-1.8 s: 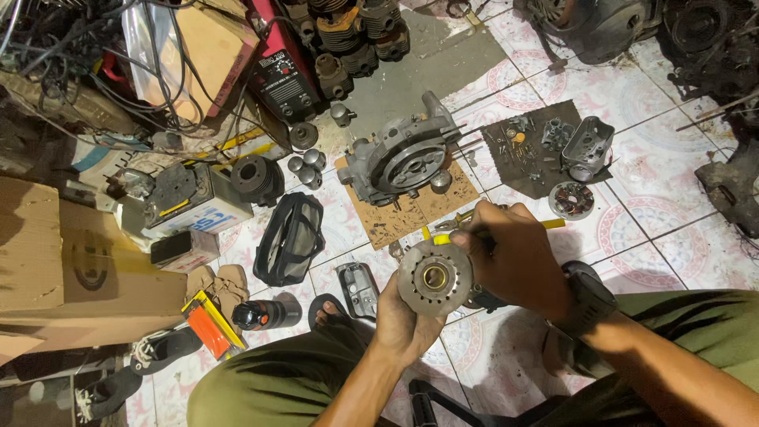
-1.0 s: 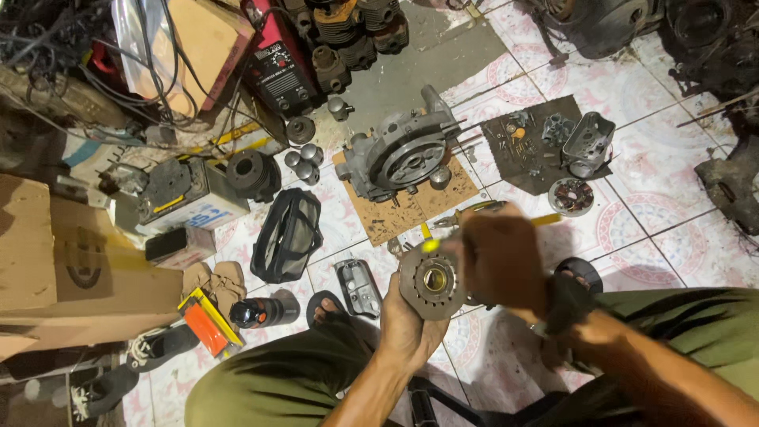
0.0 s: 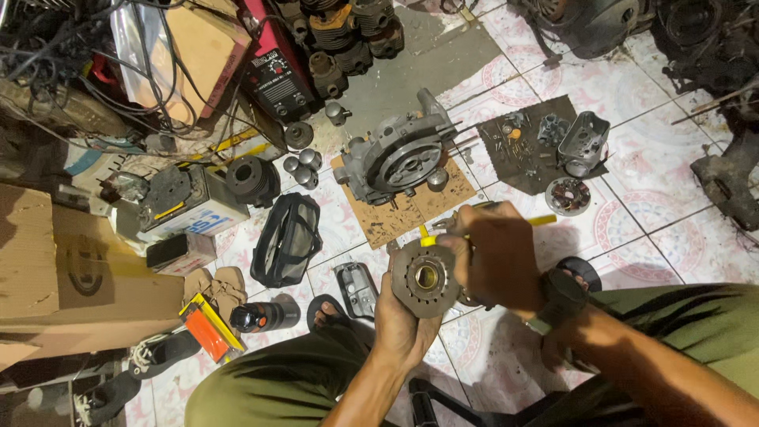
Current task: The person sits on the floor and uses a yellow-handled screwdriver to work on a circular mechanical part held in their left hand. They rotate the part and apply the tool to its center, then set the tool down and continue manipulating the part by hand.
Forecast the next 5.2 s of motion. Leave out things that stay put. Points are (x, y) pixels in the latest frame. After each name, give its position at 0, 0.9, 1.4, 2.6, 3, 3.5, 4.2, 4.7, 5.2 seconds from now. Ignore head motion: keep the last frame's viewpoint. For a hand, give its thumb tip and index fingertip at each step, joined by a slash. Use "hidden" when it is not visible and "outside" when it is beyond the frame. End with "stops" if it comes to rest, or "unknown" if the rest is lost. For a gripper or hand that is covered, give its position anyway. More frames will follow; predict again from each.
yellow-handled wire brush: (432, 241) (420, 253) (424, 246) (449, 220) (450, 231) (447, 230) (419, 264) (415, 267) (420, 253)
left hand: (401, 264)/(428, 256) (403, 266)/(435, 254) (404, 265)/(426, 257) (383, 263)/(404, 245) (404, 258)/(415, 272) (382, 258)/(442, 250) (407, 268)/(424, 268) (412, 270)/(421, 271) (410, 270)/(434, 262)
right hand: (444, 241)/(463, 248) (426, 251)/(456, 263) (436, 242)/(457, 252) (444, 252)/(456, 232) (446, 257)/(457, 242) (445, 256)/(456, 240) (452, 249)/(454, 268) (448, 265)/(463, 269) (445, 257)/(453, 263)

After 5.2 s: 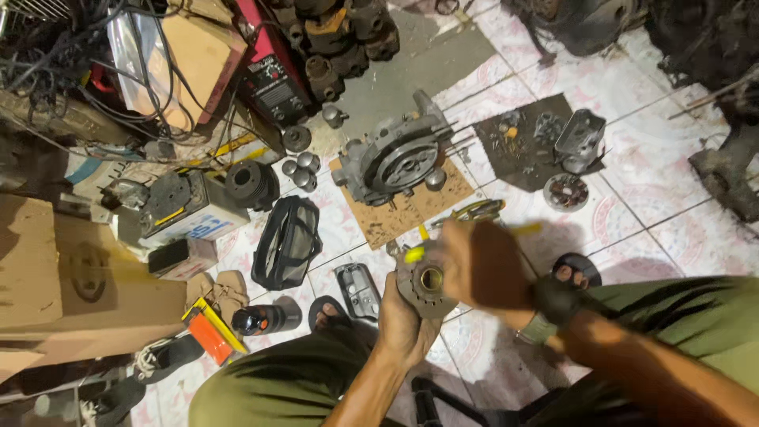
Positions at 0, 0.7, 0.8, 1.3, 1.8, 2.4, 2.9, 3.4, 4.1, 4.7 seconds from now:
round metal clutch gear plate: (428, 280) (428, 282) (428, 281) (415, 282) (412, 274) (416, 268) (420, 281) (430, 286) (429, 279) (424, 283)
yellow-handled wire brush: (417, 254) (418, 258) (419, 260) (442, 230) (446, 224) (437, 225) (454, 224) (452, 233) (434, 246) (412, 263)
left hand: (408, 271)/(432, 263) (408, 270)/(427, 267) (406, 270)/(427, 266) (390, 274)/(421, 260) (361, 258)/(411, 235) (381, 259)/(412, 243) (400, 259)/(412, 258) (393, 274)/(433, 256) (404, 271)/(428, 255) (412, 274)/(429, 258)
right hand: (443, 258)/(450, 263) (448, 259)/(452, 269) (444, 248)/(456, 267) (463, 228)/(479, 239) (460, 230)/(471, 237) (451, 235)/(456, 247) (436, 268)/(453, 263) (440, 258)/(458, 253) (440, 249)/(465, 256) (441, 260)/(453, 268)

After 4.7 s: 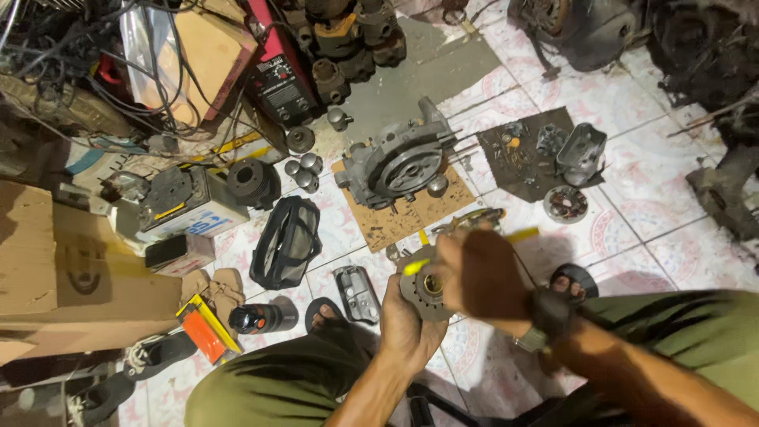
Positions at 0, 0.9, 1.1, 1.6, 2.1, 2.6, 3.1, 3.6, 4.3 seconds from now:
round metal clutch gear plate: (428, 286) (430, 289) (424, 289) (424, 279) (425, 276) (443, 285) (425, 280) (413, 274) (410, 277)
yellow-handled wire brush: (417, 266) (421, 266) (416, 273) (473, 205) (460, 226) (474, 220) (479, 219) (454, 241) (422, 245)
left hand: (416, 277)/(434, 262) (409, 275)/(427, 266) (410, 275)/(429, 269) (395, 271)/(439, 256) (396, 261)/(413, 257) (419, 265)/(415, 286) (385, 260)/(436, 256) (372, 263)/(411, 247) (373, 266)/(408, 255)
right hand: (446, 264)/(458, 272) (450, 266)/(456, 279) (451, 265)/(449, 281) (486, 214)/(498, 225) (454, 252)/(462, 234) (455, 254)/(469, 242) (470, 240)/(476, 212) (450, 252)/(465, 252) (431, 259)/(446, 274)

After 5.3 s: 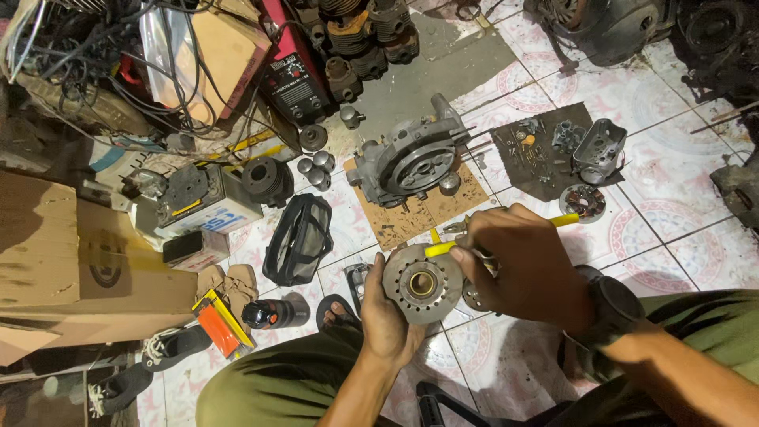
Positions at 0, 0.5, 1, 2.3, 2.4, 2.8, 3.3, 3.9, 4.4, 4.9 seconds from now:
round metal clutch gear plate: (422, 283) (423, 279) (424, 286) (426, 277) (427, 290) (423, 291) (433, 293) (428, 285) (416, 269) (418, 273)
yellow-handled wire brush: (444, 248) (444, 244) (430, 270) (444, 241) (436, 266) (473, 217) (456, 238) (482, 220) (481, 232) (499, 266)
left hand: (377, 262)/(429, 250) (385, 263)/(420, 254) (388, 264)/(420, 255) (391, 263)/(422, 256) (395, 264)/(423, 256) (385, 266)/(418, 258) (396, 266)/(438, 262) (383, 264)/(422, 252) (368, 251)/(415, 234) (366, 255)/(413, 232)
right hand: (458, 254)/(478, 261) (462, 267)/(474, 277) (448, 268)/(452, 278) (475, 266)/(479, 278) (476, 265)/(481, 279) (484, 221)/(503, 233) (432, 289)/(453, 242) (478, 228)/(477, 219) (475, 246)/(475, 229) (491, 283)/(489, 264)

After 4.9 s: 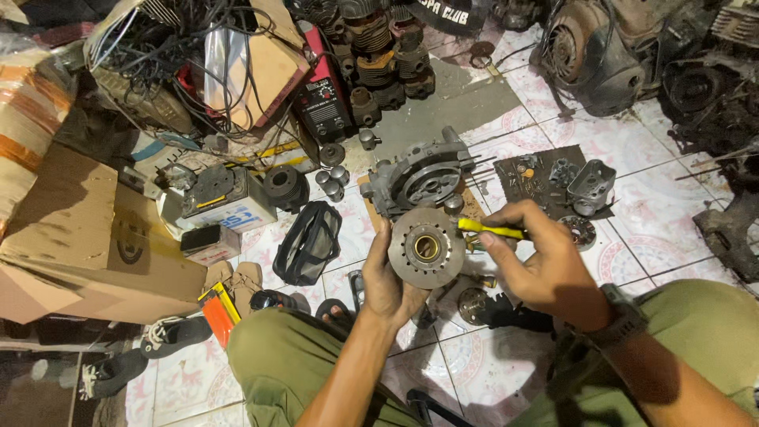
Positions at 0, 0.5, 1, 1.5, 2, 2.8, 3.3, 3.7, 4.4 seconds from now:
round metal clutch gear plate: (426, 248) (407, 283) (402, 288) (406, 289) (411, 289) stops
yellow-handled wire brush: (493, 229) (449, 280) (437, 295) (429, 316) (441, 298) (428, 318) (434, 318) (442, 309) (446, 301)
left hand: (385, 227)/(425, 214) (366, 268)/(404, 243) (373, 277)/(399, 252) (376, 278)/(399, 255) (381, 278)/(405, 255) (378, 282)/(403, 258) stops
right hand: (487, 243)/(486, 227) (455, 292)/(471, 290) (442, 307)/(465, 310) (443, 317)/(461, 318) (451, 312)/(454, 308) (456, 310)/(463, 319) (458, 307)/(459, 314) (462, 311)/(464, 323) (458, 307)/(465, 314)

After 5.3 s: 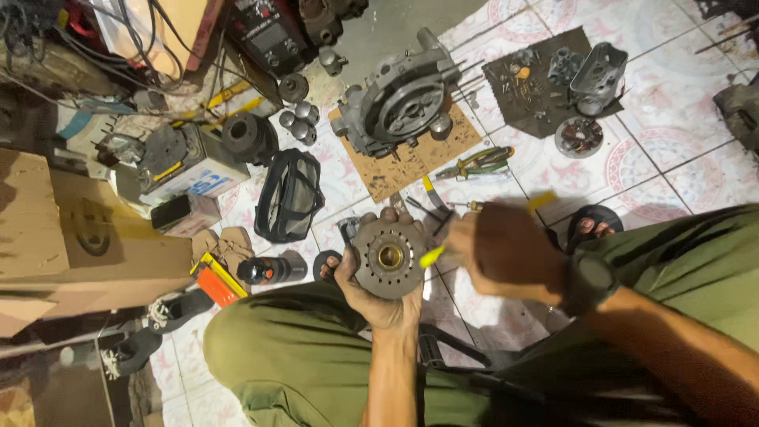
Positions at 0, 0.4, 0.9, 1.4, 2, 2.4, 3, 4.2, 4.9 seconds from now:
round metal clutch gear plate: (389, 257) (394, 258) (395, 256) (395, 250) (416, 255) (425, 263) (425, 265) stops
yellow-handled wire brush: (434, 255) (424, 278) (430, 265) (441, 248) (417, 292) (426, 263) (426, 273) (422, 271) (421, 280)
left hand: (349, 257)/(371, 221) (351, 256)/(377, 223) (352, 256)/(377, 222) (358, 258)/(389, 217) (382, 243)/(414, 235) (392, 252)/(433, 239) (397, 253)/(434, 242) (396, 259)/(436, 244) (392, 254)/(423, 249)
right hand: (459, 261)/(466, 277) (448, 279)/(450, 284) (458, 265)/(451, 273) (451, 256)/(469, 259) (438, 289)/(449, 297) (447, 277)/(464, 281) (453, 285)/(461, 281) (447, 274)/(459, 275) (463, 281)/(471, 285)

